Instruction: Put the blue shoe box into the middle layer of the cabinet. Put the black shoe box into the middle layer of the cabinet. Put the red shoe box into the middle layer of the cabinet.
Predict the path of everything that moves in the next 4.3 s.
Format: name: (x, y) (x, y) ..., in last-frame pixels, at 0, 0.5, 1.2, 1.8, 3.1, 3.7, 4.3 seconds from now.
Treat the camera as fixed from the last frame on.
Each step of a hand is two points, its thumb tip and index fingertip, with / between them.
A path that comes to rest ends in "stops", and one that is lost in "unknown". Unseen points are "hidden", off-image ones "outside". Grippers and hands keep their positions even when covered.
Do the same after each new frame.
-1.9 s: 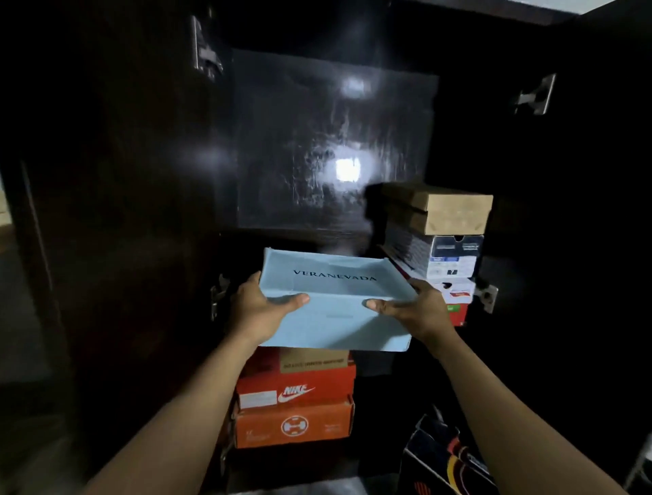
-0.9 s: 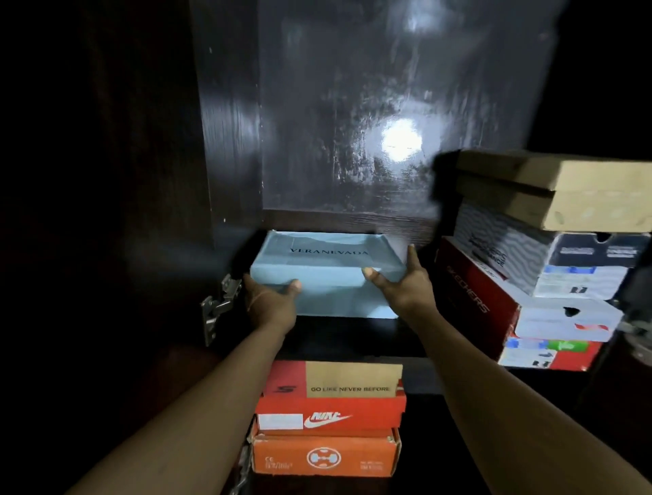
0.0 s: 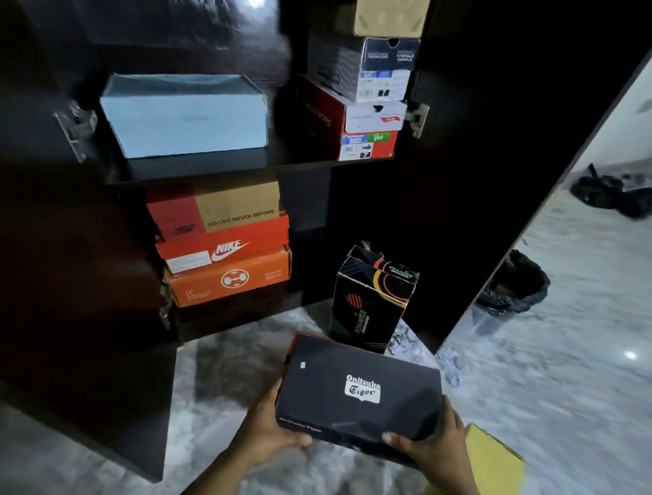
black Onitsuka Tiger shoe box: (361, 396) (337, 307) (197, 49) (183, 44) (193, 61) stops
red GoWalk shoe box: hidden (328, 359) (328, 359) (328, 359) (328, 359) (328, 359) (351, 373)
left hand: (314, 444)/(298, 372) (274, 340)/(248, 286) (132, 47)/(83, 33) (115, 28)/(73, 22) (270, 180)/(244, 155) (391, 268)/(361, 245) (320, 410)/(306, 360)
right hand: (376, 442)/(426, 390) (363, 376)/(423, 302) (255, 51)/(277, 29) (229, 32)/(264, 27) (365, 194)/(384, 177) (427, 283)/(419, 293) (366, 420)/(399, 372)

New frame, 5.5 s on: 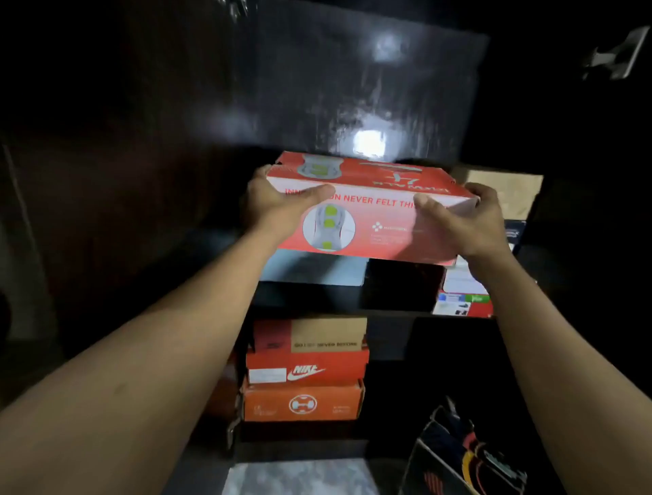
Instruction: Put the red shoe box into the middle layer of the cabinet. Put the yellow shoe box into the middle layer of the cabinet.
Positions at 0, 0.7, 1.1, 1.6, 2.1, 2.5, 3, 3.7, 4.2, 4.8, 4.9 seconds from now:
red GoWalk shoe box: (367, 209) (327, 171) (323, 169) (324, 166) (325, 176) stops
left hand: (332, 189)/(298, 180) (296, 146)/(249, 136) (283, 155)/(243, 127) (289, 157)/(254, 121) (427, 305)/(395, 254) outside unknown
right hand: (419, 200)/(459, 185) (360, 152)/(376, 170) (356, 155)/(371, 166) (359, 153)/(405, 145) (530, 328)/(578, 286) outside outside outside outside outside outside

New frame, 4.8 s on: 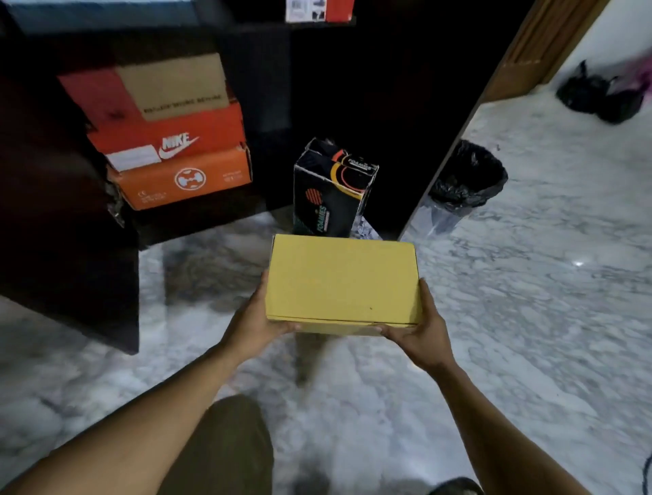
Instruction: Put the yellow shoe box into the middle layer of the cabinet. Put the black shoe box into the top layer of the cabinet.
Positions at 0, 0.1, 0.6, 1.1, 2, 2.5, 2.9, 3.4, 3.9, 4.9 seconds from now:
yellow shoe box: (343, 283) (330, 258) outside outside outside outside outside outside outside outside
left hand: (303, 326)/(281, 267) (289, 302)/(261, 239) outside outside outside outside outside outside (241, 28)/(205, 10) (358, 187)/(337, 159)
right hand: (377, 326)/(420, 275) (371, 303)/(419, 246) outside outside outside outside outside outside outside (380, 174)/(378, 166)

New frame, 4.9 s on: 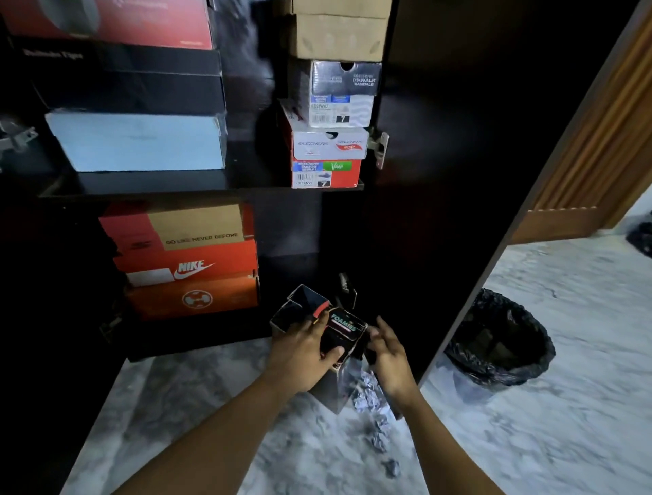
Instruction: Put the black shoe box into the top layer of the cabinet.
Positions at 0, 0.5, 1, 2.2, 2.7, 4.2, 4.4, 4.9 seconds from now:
black Foamies shoe box: (326, 342) (261, 398) (257, 394) (186, 230) outside outside outside outside
left hand: (340, 344)/(325, 306) (270, 423)/(223, 384) (228, 448)/(204, 405) (128, 271)/(95, 226) outside outside outside outside
right hand: (372, 330)/(374, 316) (296, 387)/(291, 385) (311, 405)/(336, 379) (270, 248)/(295, 205) outside outside outside outside

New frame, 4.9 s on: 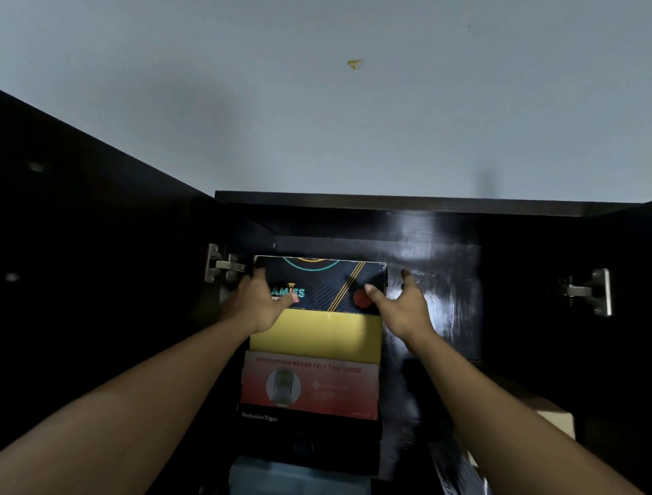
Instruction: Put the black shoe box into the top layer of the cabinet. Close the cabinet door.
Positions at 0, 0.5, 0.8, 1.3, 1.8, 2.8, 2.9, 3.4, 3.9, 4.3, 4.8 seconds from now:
black Foamies shoe box: (319, 285) (197, 351) (197, 351) (197, 351) (197, 351) (197, 351) (197, 351) (197, 351) (197, 351) hidden hidden
dark cabinet door with silver handle: (102, 306) (102, 306) (172, 429) (214, 418) (284, 442) (298, 400) (296, 396) (276, 415) stops
dark cabinet door with silver handle: (630, 357) (630, 357) (630, 357) (630, 357) (630, 357) (630, 357) (630, 357) (630, 357) outside (494, 477) (483, 447)
left hand: (297, 292)/(268, 276) outside outside outside outside/(272, 368) (294, 461)/(304, 382) (302, 458)/(308, 381) outside outside (431, 479)/(418, 353) (387, 434)/(387, 353)
right hand: (366, 285)/(399, 272) (186, 415)/(237, 343) outside outside/(27, 259) (289, 424)/(310, 302) (361, 444)/(377, 367) (366, 442)/(379, 366) unknown

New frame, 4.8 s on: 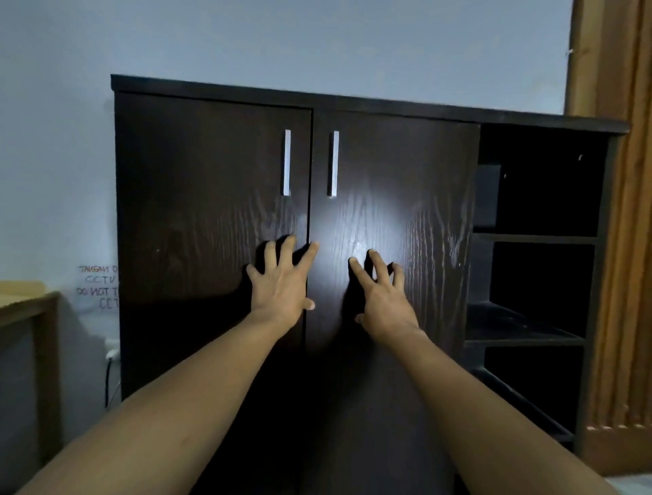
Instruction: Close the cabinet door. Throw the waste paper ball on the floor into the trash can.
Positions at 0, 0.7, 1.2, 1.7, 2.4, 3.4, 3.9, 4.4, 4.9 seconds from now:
dark cabinet door with silver handle: (387, 311) outside stops
left hand: (312, 302)/(311, 238) outside/(424, 419) outside outside outside outside outside outside outside
right hand: (363, 315)/(356, 255) outside/(554, 453) outside outside outside outside outside outside outside

